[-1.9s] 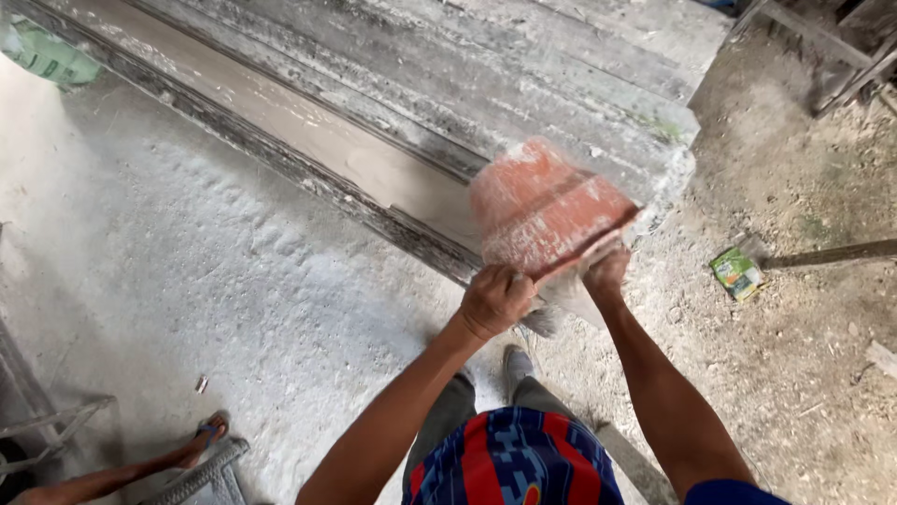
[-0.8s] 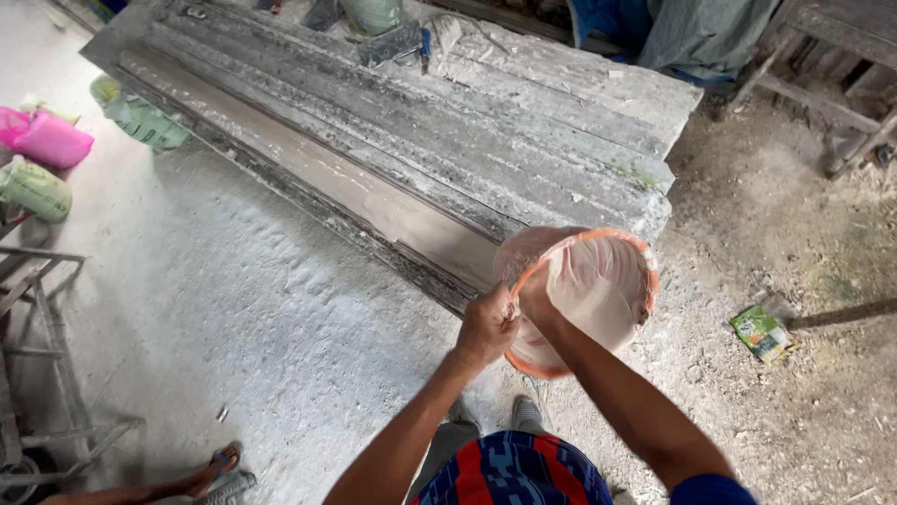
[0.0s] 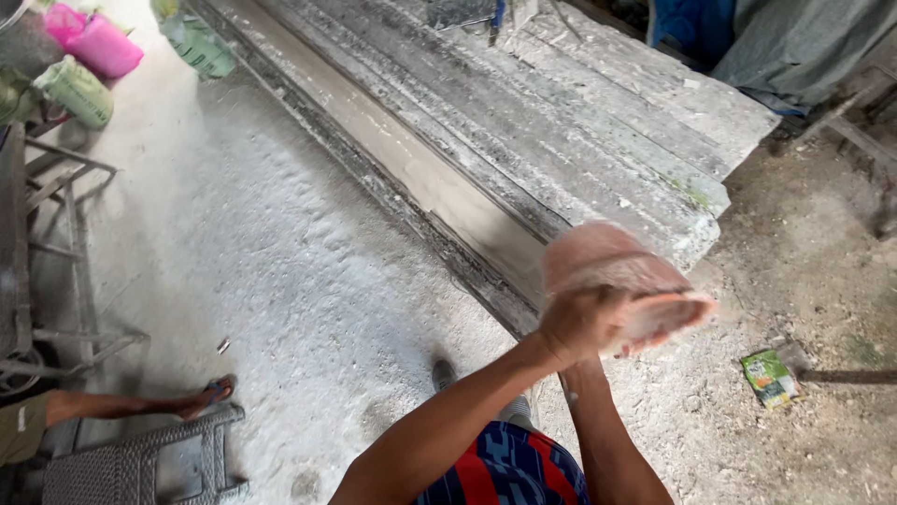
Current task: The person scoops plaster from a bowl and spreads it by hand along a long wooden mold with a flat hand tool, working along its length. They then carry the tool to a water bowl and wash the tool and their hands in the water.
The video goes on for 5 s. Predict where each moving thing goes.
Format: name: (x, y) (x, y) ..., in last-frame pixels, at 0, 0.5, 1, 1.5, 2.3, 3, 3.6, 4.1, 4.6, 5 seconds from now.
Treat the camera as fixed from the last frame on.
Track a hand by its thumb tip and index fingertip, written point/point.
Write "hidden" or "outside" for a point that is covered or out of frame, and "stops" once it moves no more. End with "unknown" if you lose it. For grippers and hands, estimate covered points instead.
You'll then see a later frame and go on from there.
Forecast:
orange plastic bucket: (619, 285) (504, 206) (341, 223) (322, 166) outside (126, 111) (71, 56) outside outside outside
left hand: (626, 302)/(618, 298) (451, 230)/(448, 232) (298, 261)/(288, 275) (281, 198)/(273, 219) (242, 10)/(233, 11) (105, 134)/(93, 137) (26, 65)/(34, 87) outside outside outside
right hand: (577, 283)/(585, 282) (626, 293)/(613, 290) (563, 226)/(544, 231) (467, 146)/(447, 160) (301, 63)/(287, 59) (265, 61)/(262, 64) outside outside outside outside

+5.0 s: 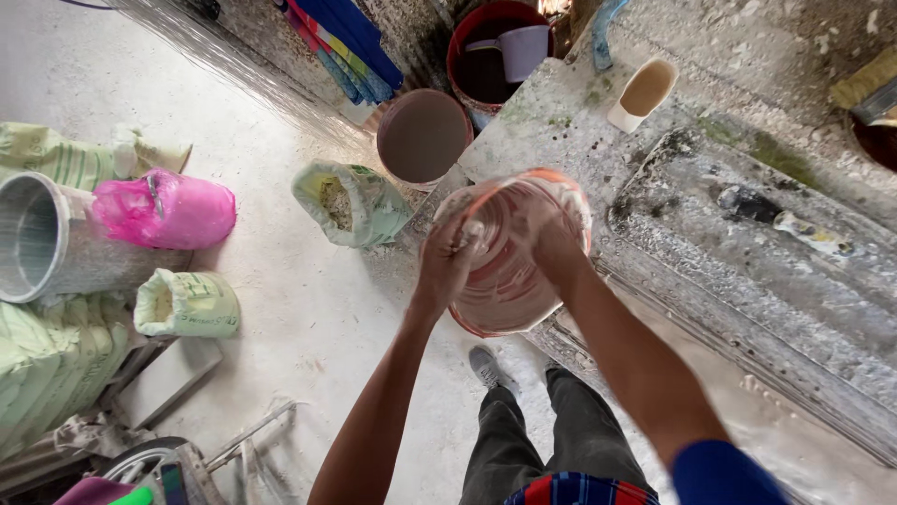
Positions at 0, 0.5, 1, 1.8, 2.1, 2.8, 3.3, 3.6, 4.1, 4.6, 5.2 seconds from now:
orange plastic bucket: (510, 252) (508, 268) (511, 271) (532, 272) (533, 250) (519, 251) (540, 261) (540, 262) (542, 277) (549, 281) (558, 288)
left hand: (472, 224)/(469, 192) (473, 240)/(473, 213) (475, 245)/(477, 221) (519, 254)/(514, 228) (510, 220)/(506, 192) (446, 239)/(447, 215) (475, 231)/(480, 209) (477, 230)/(483, 211) (481, 249)/(486, 228) (500, 258)/(505, 233) (520, 269)/(525, 243)
right hand: (498, 223)/(494, 212) (468, 263)/(471, 255) (468, 256)/(473, 244) (466, 282)/(466, 278) (496, 277)/(491, 279) (663, 352)/(697, 337) (632, 324)/(584, 289) (488, 253)/(495, 209) (473, 241)/(484, 204) (493, 270)/(491, 241) (527, 269)/(524, 244)

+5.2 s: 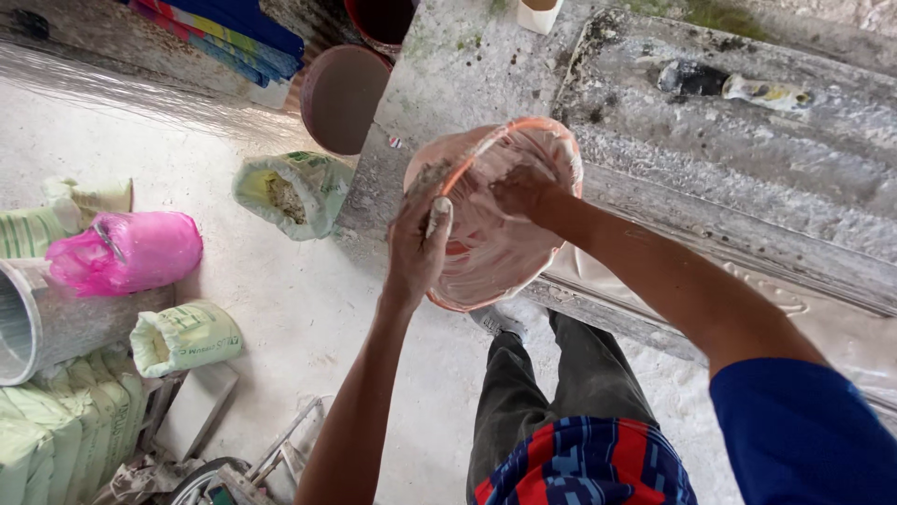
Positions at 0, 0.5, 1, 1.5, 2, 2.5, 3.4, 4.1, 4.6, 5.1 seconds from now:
orange plastic bucket: (495, 212) (507, 200) (425, 189) (459, 199) (484, 220) (450, 191) (438, 189) (459, 207) (474, 216) (485, 223)
left hand: (446, 202)/(447, 173) (474, 197)/(472, 167) (325, 203)/(336, 178) (382, 195)/(378, 164) (438, 201)/(437, 179) (367, 185)/(383, 179) (343, 210)/(347, 195) (373, 212)/(384, 192) (395, 214)/(398, 199) (432, 220)/(427, 193)
right hand: (470, 201)/(461, 175) (436, 238)/(428, 221) (611, 187)/(578, 190) (555, 207)/(549, 228) (470, 215)/(459, 220) (591, 183)/(564, 188) (615, 202)/(601, 201) (408, 215)/(385, 189) (386, 197)/(366, 169) (441, 212)/(413, 194)

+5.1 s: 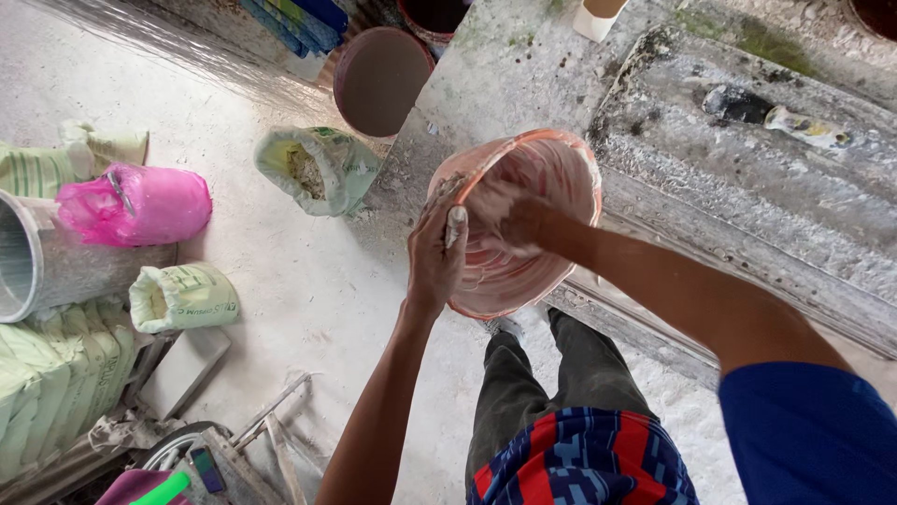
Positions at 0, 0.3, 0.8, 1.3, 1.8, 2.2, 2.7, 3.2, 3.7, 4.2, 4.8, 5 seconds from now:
orange plastic bucket: (516, 223) (520, 228) (523, 215) (535, 218) (536, 216) (513, 203) (510, 207) (450, 230) outside outside outside outside
left hand: (464, 213)/(463, 186) (480, 221)/(479, 195) (474, 197)/(469, 169) (511, 185)/(508, 154) (500, 191)/(494, 158) (425, 188)/(419, 163) (416, 205)/(405, 186) (382, 252)/(390, 239) outside/(469, 6) outside outside outside
right hand: (473, 206)/(445, 185) (500, 187)/(476, 166) (535, 231)/(528, 239) (530, 201)/(526, 190) (506, 240)/(489, 240) (662, 193)/(648, 188) (590, 262)/(577, 260) (649, 201)/(631, 193) (672, 287)/(669, 295) (732, 357)/(737, 329) (742, 322)/(738, 304) (735, 296)/(729, 281)

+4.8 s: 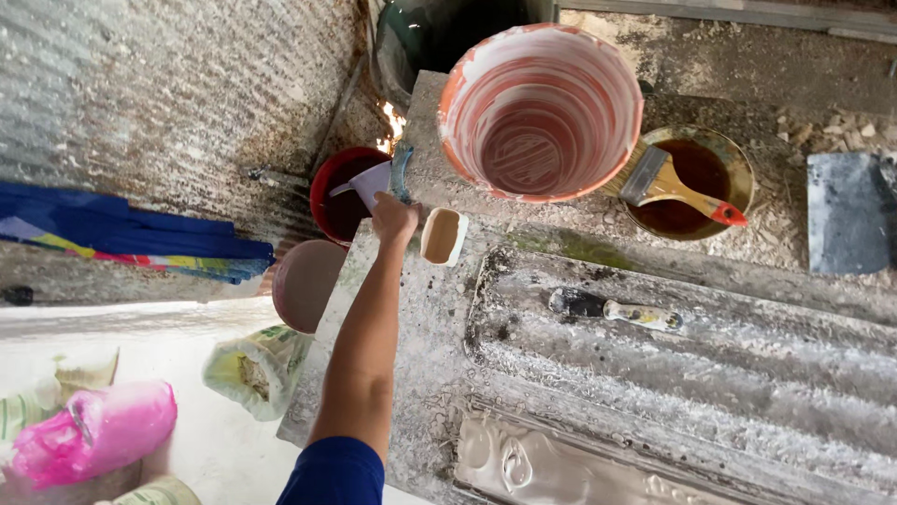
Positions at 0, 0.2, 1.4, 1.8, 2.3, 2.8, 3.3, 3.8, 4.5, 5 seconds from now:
flexible blue scraper strip: (399, 173) (399, 170) (374, 483) outside outside outside (460, 431) (427, 415) (432, 411) (457, 414)
left hand: (418, 203)/(382, 198) (415, 195)/(381, 199) (383, 483)/(386, 445) outside/(427, 471) outside/(564, 482) outside/(525, 492) (458, 467)/(446, 454) (436, 443)/(415, 425) (409, 423)/(391, 419) (440, 431)/(420, 429)
right hand: (693, 464)/(685, 441) (676, 436)/(668, 417) (452, 431)/(415, 427) outside outside (625, 454)/(612, 430) (478, 352)/(463, 351) (430, 350)/(431, 362) (441, 355)/(445, 359) (479, 355)/(481, 358)

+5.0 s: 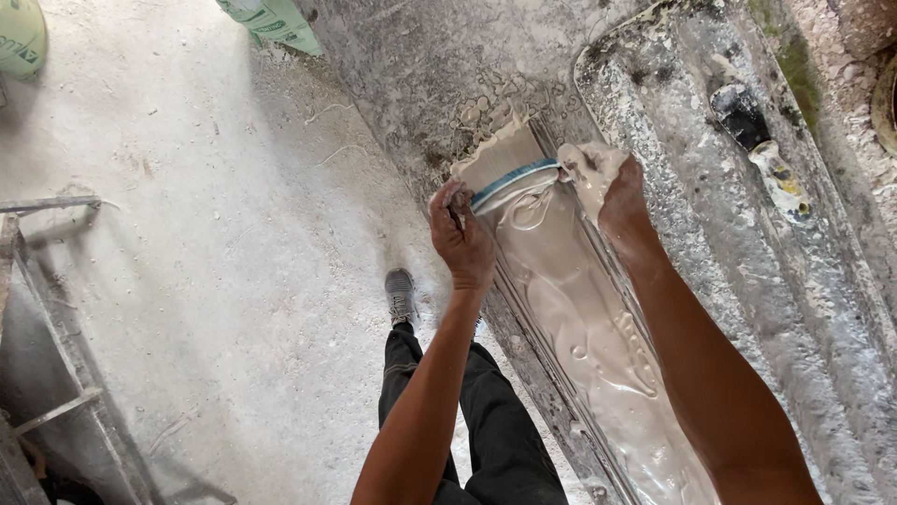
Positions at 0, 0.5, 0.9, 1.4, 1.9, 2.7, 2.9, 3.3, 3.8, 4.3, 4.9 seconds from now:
flexible blue scraper strip: (513, 177) (553, 244) (598, 314) (651, 404) (697, 495) outside outside outside outside outside outside
left hand: (463, 182)/(449, 160) (502, 256)/(496, 239) (547, 318)/(540, 299) (605, 416)/(600, 400) outside/(641, 489) outside outside outside outside outside outside
right hand: (567, 148)/(558, 155) (602, 212)/(598, 222) (657, 287)/(654, 306) (701, 381)/(702, 385) (756, 492)/(741, 479) outside outside outside outside outside outside

